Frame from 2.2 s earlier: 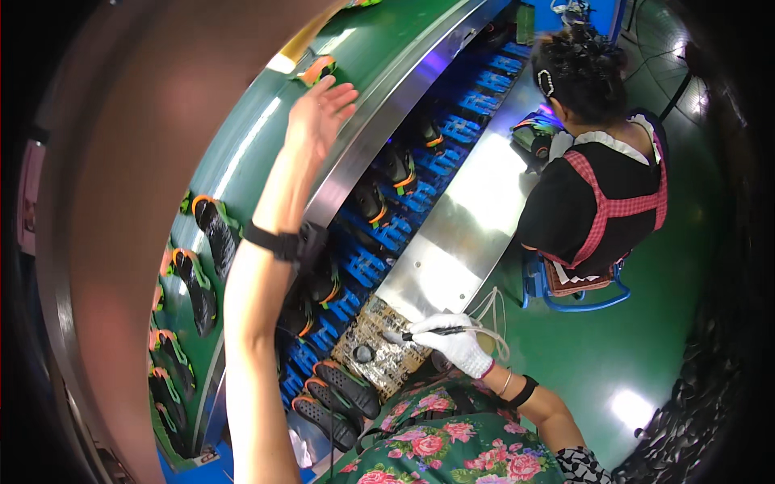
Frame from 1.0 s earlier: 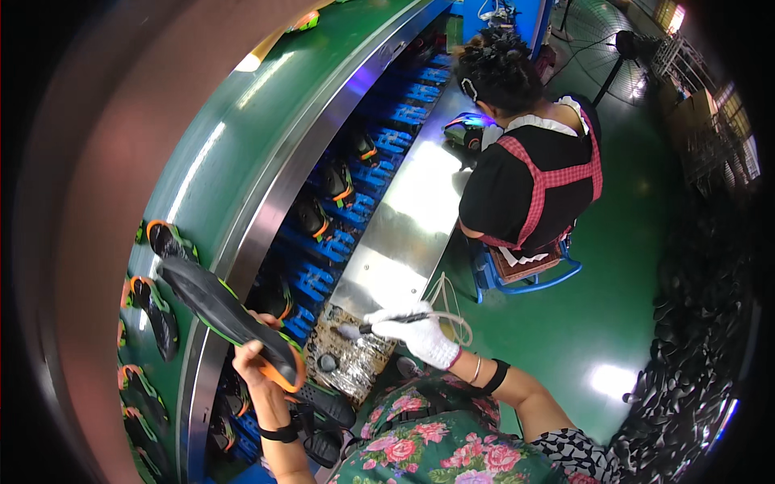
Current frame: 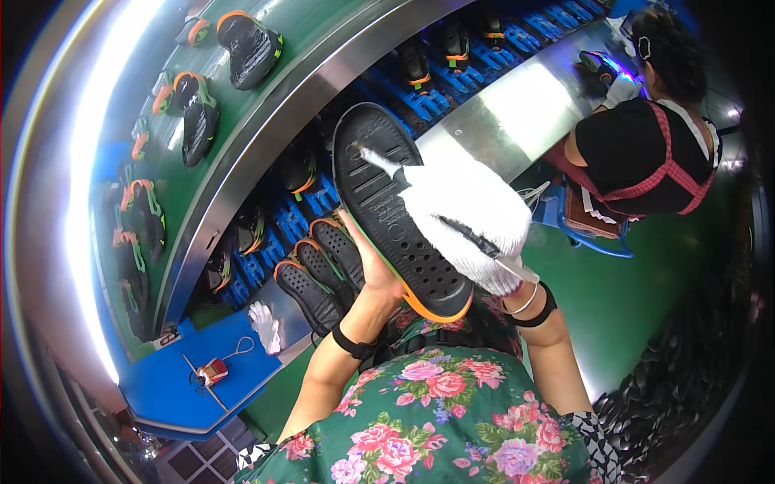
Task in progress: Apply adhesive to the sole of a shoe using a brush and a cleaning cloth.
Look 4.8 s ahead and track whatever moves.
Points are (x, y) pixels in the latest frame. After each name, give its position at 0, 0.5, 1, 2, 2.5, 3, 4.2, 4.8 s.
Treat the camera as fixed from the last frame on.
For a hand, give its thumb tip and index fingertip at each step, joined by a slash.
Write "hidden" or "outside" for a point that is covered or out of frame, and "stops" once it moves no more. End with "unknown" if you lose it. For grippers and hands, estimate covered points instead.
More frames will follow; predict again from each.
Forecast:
glue brush with black handle and tube: (424, 200) (429, 179) (410, 194) (419, 227) (432, 230) (438, 238) (467, 237) (466, 241)
black shoe sole with orange and green trim: (397, 213) (402, 194) (399, 169) (385, 160) (369, 158) (367, 145) (372, 125) (386, 122)
left hand: (340, 215)/(388, 185) (341, 204)/(391, 163) (358, 192)/(419, 173) (338, 178)/(434, 182) (329, 169)/(418, 171) (344, 157)/(405, 151) (350, 139)/(413, 135) (358, 133)/(424, 130)
right hand: (441, 224)/(436, 200) (425, 213)/(420, 172) (411, 213)/(404, 187) (427, 251)/(415, 231) (441, 261)/(430, 245) (445, 261)/(440, 247) (467, 258)/(468, 244) (467, 257)/(469, 247)

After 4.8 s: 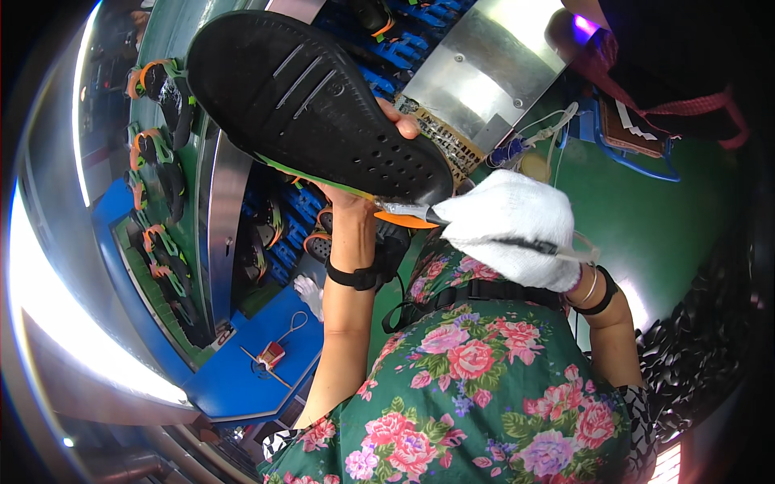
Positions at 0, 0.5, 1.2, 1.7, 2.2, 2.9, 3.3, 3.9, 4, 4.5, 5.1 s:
glue brush with black handle and tube: (458, 225) (464, 225) (467, 233) (485, 213) (468, 226) (487, 203) (466, 225) (457, 210) (469, 231) (488, 162) (472, 145)
black shoe sole with orange and green trim: (321, 116) (319, 110) (331, 99) (333, 96) (333, 90) (340, 83) (388, 90) (433, 106) (429, 112) (427, 133) (410, 121)
left hand: (297, 140)/(375, 104) (296, 136)/(377, 97) (286, 150)/(386, 89) (299, 137)/(394, 86) (283, 139)/(390, 82) (315, 106)/(395, 76) (310, 78)/(425, 61) (350, 67)/(445, 82) (347, 75)/(448, 90) (419, 144)/(443, 130) (349, 137)/(441, 100)
right hand: (464, 242)/(460, 235) (478, 248)/(470, 238) (470, 261)/(456, 255) (492, 240)/(482, 230) (478, 259)/(466, 254) (486, 222)/(479, 215) (471, 248)/(456, 238) (467, 242)/(450, 234) (476, 246)/(465, 241) (475, 177)/(461, 153) (474, 161)/(457, 141)

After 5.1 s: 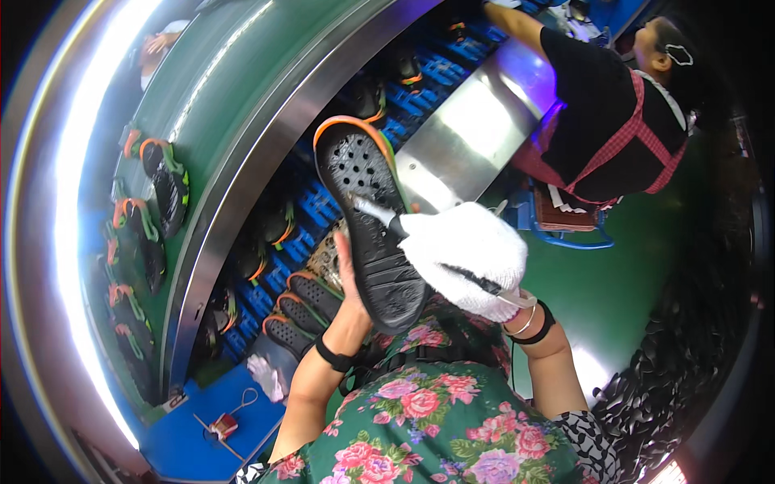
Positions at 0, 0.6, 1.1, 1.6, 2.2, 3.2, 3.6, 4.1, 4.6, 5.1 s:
glue brush with black handle and tube: (418, 242) (384, 238) (387, 247) (390, 259) (398, 285) (412, 311) (414, 307) (412, 282) (441, 177) (498, 209)
black shoe sole with orange and green trim: (373, 225) (370, 225) (367, 208) (335, 202) (327, 198) (378, 186) (417, 199) (403, 184) (390, 203) (272, 131)
left hand: (326, 233)/(397, 210) (337, 246)/(392, 227) (336, 226)/(400, 211) (300, 219)/(369, 177) (289, 201)/(363, 159) (318, 195)/(395, 178) (356, 199)/(393, 196) (355, 184)/(391, 181) (350, 200)/(399, 195) (190, 191)/(292, 102)
right hand: (419, 253)/(409, 239) (396, 267)/(377, 243) (389, 274)/(374, 254) (401, 281)/(390, 269) (408, 301)/(399, 294) (415, 320)/(399, 311) (422, 321)/(407, 312) (411, 297)/(404, 284) (437, 187)/(420, 173) (489, 217)/(486, 207)

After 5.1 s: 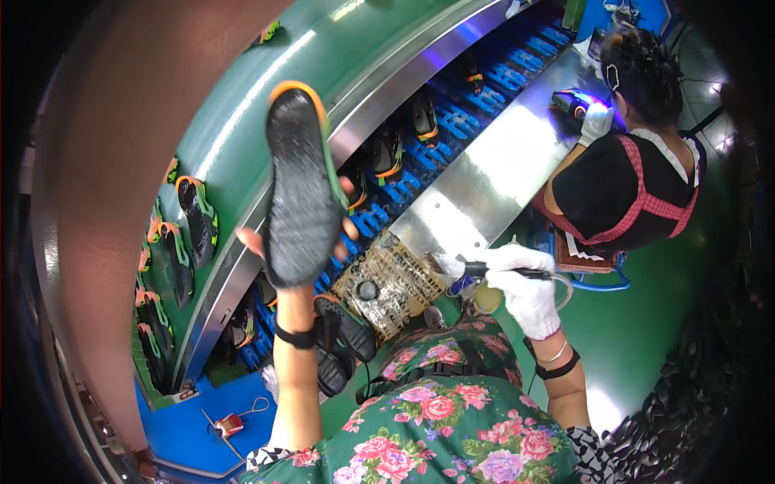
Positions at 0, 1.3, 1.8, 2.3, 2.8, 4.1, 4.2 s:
glue brush with black handle and tube: (499, 271) (440, 263) (417, 285) (423, 287) (364, 321) (355, 316) (356, 320)
black shoe sole with orange and green trim: (300, 188) (247, 119) stops
black shoe sole with orange and green trim: hidden (343, 12) (347, 61) (291, 211) (364, 299) (368, 270) (366, 270)
left hand: (227, 242)/(318, 168) (341, 9)/(334, 12) (345, 65)/(328, 61) (280, 224)/(304, 199) (332, 304)/(365, 283) (332, 287)/(374, 263) (333, 288)/(376, 265)
right hand: (490, 278)/(488, 269) (431, 267)/(428, 259) (410, 291)/(406, 283) (417, 291)/(415, 279) (372, 331)/(365, 321) (372, 329)/(352, 314) (373, 332)/(352, 318)

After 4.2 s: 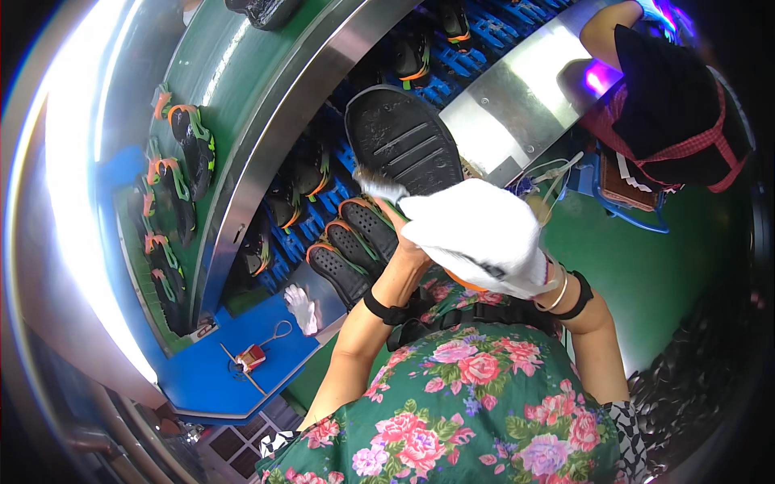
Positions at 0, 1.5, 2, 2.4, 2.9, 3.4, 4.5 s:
glue brush with black handle and tube: (424, 221) (458, 234) (472, 227) (477, 232) (484, 222) (490, 227) (490, 228)
black shoe sole with orange and green trim: (415, 169) (381, 152) (372, 154) (374, 146) (374, 138) (372, 130) (390, 127)
left hand: (373, 193)/(427, 163) (317, 179)/(417, 153) (304, 184)/(408, 134) (301, 182)/(403, 125) (321, 159)/(411, 127) (316, 167)/(408, 119) (334, 152)/(425, 108)
right hand: (446, 240)/(421, 217) (466, 253)/(454, 237) (476, 246)/(472, 235) (481, 245)/(478, 233) (489, 230)/(487, 221) (495, 240)/(490, 224) (500, 251)/(495, 240)

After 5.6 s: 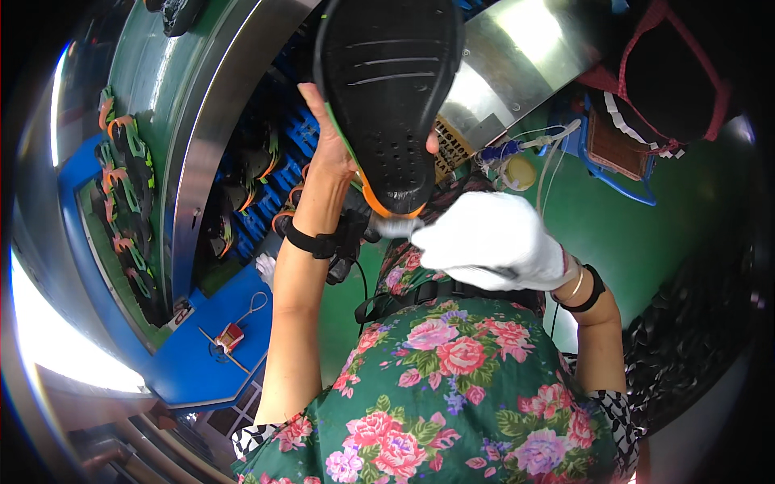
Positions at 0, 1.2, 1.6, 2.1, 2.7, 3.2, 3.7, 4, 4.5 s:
glue brush with black handle and tube: (443, 244) (498, 156) (489, 158) (514, 150) (483, 130) (464, 157) (472, 157) (463, 174) (448, 234)
black shoe sole with orange and green trim: (387, 97) (405, 134) (406, 127) (417, 114) (422, 124) (421, 103) (382, 81) (363, 76) (353, 81)
left hand: (269, 95)/(412, 58) (369, 97)/(431, 108) (376, 125)/(410, 120) (354, 123)/(430, 101) (378, 129)/(449, 113) (381, 119)/(450, 105) (332, 94)/(445, 55) (319, 87)/(436, 45) (297, 100)/(413, 43)
right hand: (452, 260)/(432, 251) (479, 170)/(476, 151) (473, 182)/(458, 161) (497, 170)/(506, 142) (487, 166)/(477, 130) (477, 181)/(467, 160) (472, 196)/(469, 179) (461, 210)/(456, 201) (447, 242)/(449, 236)

